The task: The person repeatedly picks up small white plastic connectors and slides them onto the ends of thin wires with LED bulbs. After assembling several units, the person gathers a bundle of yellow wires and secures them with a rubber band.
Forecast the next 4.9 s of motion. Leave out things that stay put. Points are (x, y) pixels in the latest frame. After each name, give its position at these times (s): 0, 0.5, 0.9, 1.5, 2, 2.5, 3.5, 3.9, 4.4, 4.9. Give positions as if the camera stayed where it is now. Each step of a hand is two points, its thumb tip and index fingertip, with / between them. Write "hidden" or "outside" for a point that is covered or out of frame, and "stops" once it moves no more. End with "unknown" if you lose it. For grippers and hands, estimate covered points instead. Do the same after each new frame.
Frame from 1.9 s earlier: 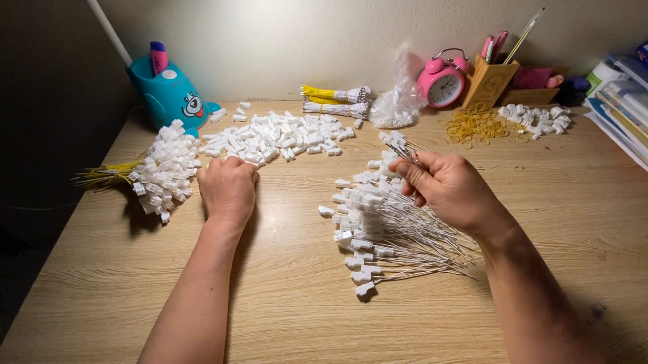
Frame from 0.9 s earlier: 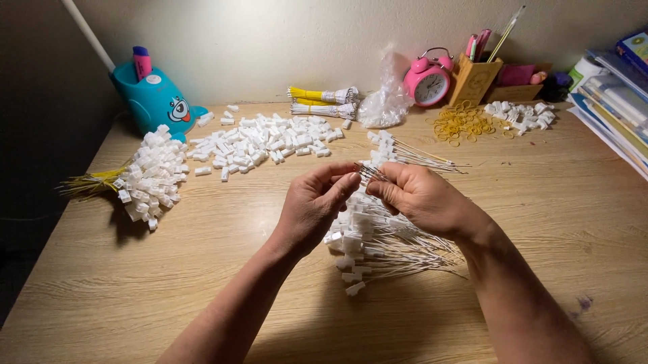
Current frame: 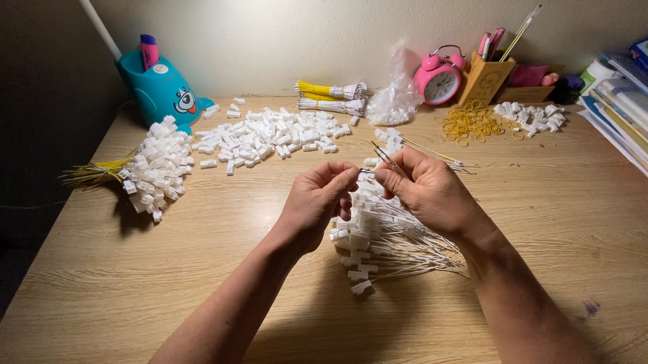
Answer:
bunch of thin white wires with metal tips: (391, 163) (403, 155) (402, 161) (402, 161) (395, 168) (387, 171) (438, 127) (395, 152) (388, 159) (378, 167)
left hand: (356, 171)/(357, 170) (353, 173)/(356, 164) (353, 181)/(350, 151) (355, 184)/(348, 150) (358, 186)/(352, 153) (361, 186)/(355, 154) (292, 150)/(291, 135) (268, 153)/(265, 155) (261, 147)/(266, 145) (350, 169)/(354, 161)
right hand: (377, 172)/(378, 178) (382, 168)/(385, 172) (384, 181)/(388, 185) (386, 182)/(387, 182) (382, 181)/(382, 182) (377, 185)/(378, 183) (433, 133)/(430, 146) (391, 155)/(391, 169) (386, 169)/(385, 174) (381, 177)/(379, 179)

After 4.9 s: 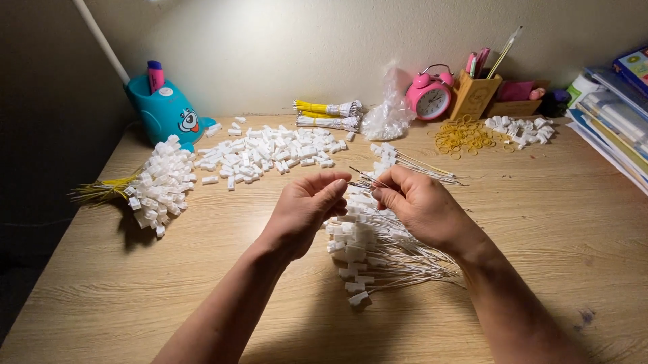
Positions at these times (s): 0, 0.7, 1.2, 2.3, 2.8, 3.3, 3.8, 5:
bunch of thin white wires with metal tips: (371, 182) (372, 184) (375, 182) (384, 179) (385, 179) (381, 182) (376, 184) (385, 176)
small white plastic connector: hidden hidden hidden (336, 184) (341, 186) (347, 190) (354, 192) hidden
left hand: (344, 184)/(349, 176) (344, 185)/(348, 193) (344, 184)/(346, 193) (340, 189)/(343, 166) (334, 179)/(340, 181) (337, 179)/(342, 186) (347, 186)/(349, 190) (286, 162)/(282, 157)
right hand: (374, 191)/(373, 193) (370, 195)/(368, 198) (362, 192)/(367, 191) (373, 194)/(373, 195) (373, 196)/(373, 194) (371, 197)/(370, 195) (371, 199)/(371, 201) (379, 185)/(385, 213)

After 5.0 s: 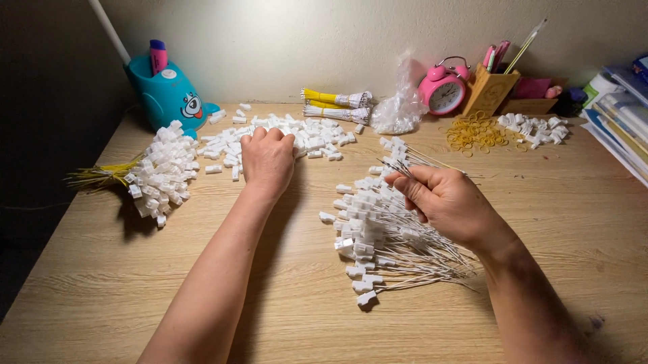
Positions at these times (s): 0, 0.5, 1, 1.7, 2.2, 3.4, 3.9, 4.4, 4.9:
bunch of thin white wires with metal tips: (401, 170) (399, 167) (383, 180) (405, 166) (398, 170) (398, 172) (396, 175) (389, 174) (396, 189)
small white plastic connector: hidden hidden hidden (355, 183) (351, 178) (359, 180) (365, 182) (368, 185) (384, 192)
left hand: (292, 152)/(288, 146) (289, 144)/(288, 143) (365, 175)/(367, 171) (351, 178)/(360, 171) (342, 170)/(341, 168) (349, 178)/(354, 167) (359, 183)/(359, 170) (361, 185)/(362, 173) (288, 157)/(295, 148)
right hand: (394, 180)/(398, 208) (399, 174)/(399, 187) (383, 187)/(386, 198) (395, 173)/(395, 181) (388, 178)/(389, 189) (383, 185)/(383, 189) (383, 185)/(382, 187) (379, 186)/(376, 192) (394, 193)/(401, 215)

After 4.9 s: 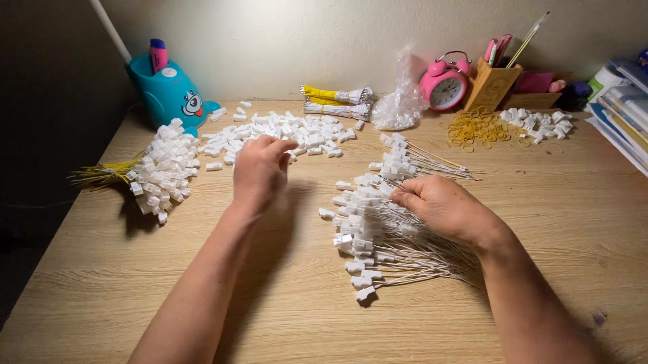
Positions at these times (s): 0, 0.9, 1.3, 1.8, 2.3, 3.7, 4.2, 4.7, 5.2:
bunch of thin white wires with metal tips: (397, 186) (454, 153) (443, 144) (407, 158) (382, 178) (405, 172) (395, 181) (389, 180) (385, 183)
small white plastic connector: hidden hidden hidden hidden hidden (355, 185) (358, 187) (362, 189) (366, 192)
left hand: (289, 154)/(295, 145) (289, 169)/(294, 159) (271, 165)/(270, 160) (282, 160)/(281, 161) (349, 178)/(356, 173) (346, 184)/(354, 175) (349, 185)/(355, 178) (354, 186)/(358, 181) (279, 170)/(267, 152)
right hand: (394, 190)/(402, 213) (437, 167)/(422, 164) (438, 155)/(436, 169) (410, 163)/(407, 179) (385, 186)/(383, 194) (387, 191)/(387, 188) (377, 190)/(379, 190) (374, 188)/(378, 189) (384, 189)/(378, 198)

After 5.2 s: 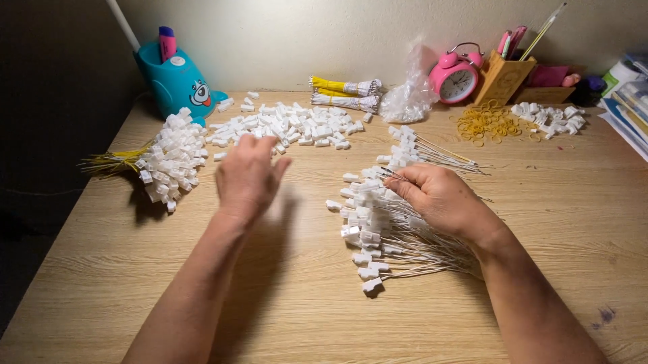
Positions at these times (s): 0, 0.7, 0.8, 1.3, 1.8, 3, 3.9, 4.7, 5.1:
small white plastic connector: hidden hidden hidden hidden (362, 174) (373, 182) (371, 180) (372, 179) (369, 186)
left hand: (287, 162)/(275, 143) (317, 165)/(318, 167) (355, 182)/(358, 168) (366, 185)/(370, 178) (356, 179)/(361, 158) (367, 188)/(363, 160) (365, 187)/(360, 157) (366, 187)/(361, 157) (367, 193)/(360, 159)
right hand: (393, 182)/(387, 191) (394, 184)/(395, 207) (390, 187)/(393, 211) (389, 186)/(385, 199) (398, 178)/(395, 179) (399, 183)/(397, 183) (394, 184)/(398, 183) (388, 186)/(390, 185) (381, 187)/(382, 188)

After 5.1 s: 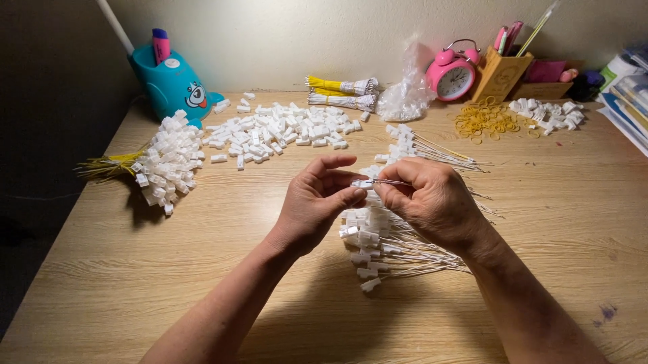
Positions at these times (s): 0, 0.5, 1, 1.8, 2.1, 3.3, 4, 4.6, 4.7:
bunch of thin white wires with metal tips: (389, 182) (387, 187) (393, 173) (391, 176) (403, 172) (398, 175) (398, 181) (392, 174) (393, 171)
small white plastic connector: (361, 185) (371, 195) hidden hidden hidden hidden hidden hidden hidden
small white plastic connector: hidden hidden hidden hidden (353, 177) (367, 184) (373, 187) hidden hidden
left hand: (362, 192)/(354, 158) (254, 159)/(244, 146) (237, 157)/(241, 150) (363, 182)/(365, 174) (355, 183)/(355, 156) (368, 192)/(368, 177) (357, 187)/(356, 157) (264, 157)/(267, 156) (262, 154)/(266, 152)
right hand: (376, 186)/(377, 186) (389, 192)/(380, 193) (396, 178)/(384, 176) (387, 188)/(384, 185) (398, 183)/(393, 183) (388, 189)/(386, 187) (397, 189)/(388, 190) (396, 178)/(386, 177) (399, 171)/(389, 175)

